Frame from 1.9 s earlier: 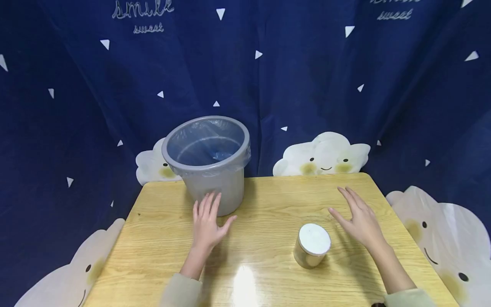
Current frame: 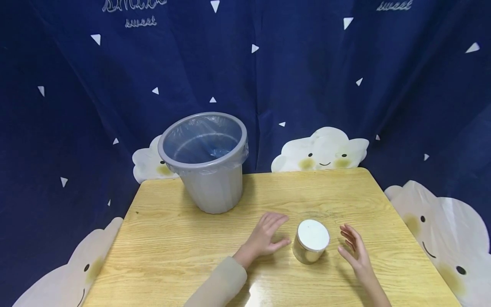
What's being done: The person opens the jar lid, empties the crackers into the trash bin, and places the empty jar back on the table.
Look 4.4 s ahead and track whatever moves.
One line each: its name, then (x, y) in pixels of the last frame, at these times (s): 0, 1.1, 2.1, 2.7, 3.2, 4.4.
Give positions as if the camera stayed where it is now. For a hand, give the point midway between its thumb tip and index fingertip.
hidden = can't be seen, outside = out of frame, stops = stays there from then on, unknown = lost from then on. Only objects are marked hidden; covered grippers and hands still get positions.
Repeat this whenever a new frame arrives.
left hand: (292, 229) (306, 233) (314, 237) stops
right hand: (345, 236) (323, 246) (318, 244) stops

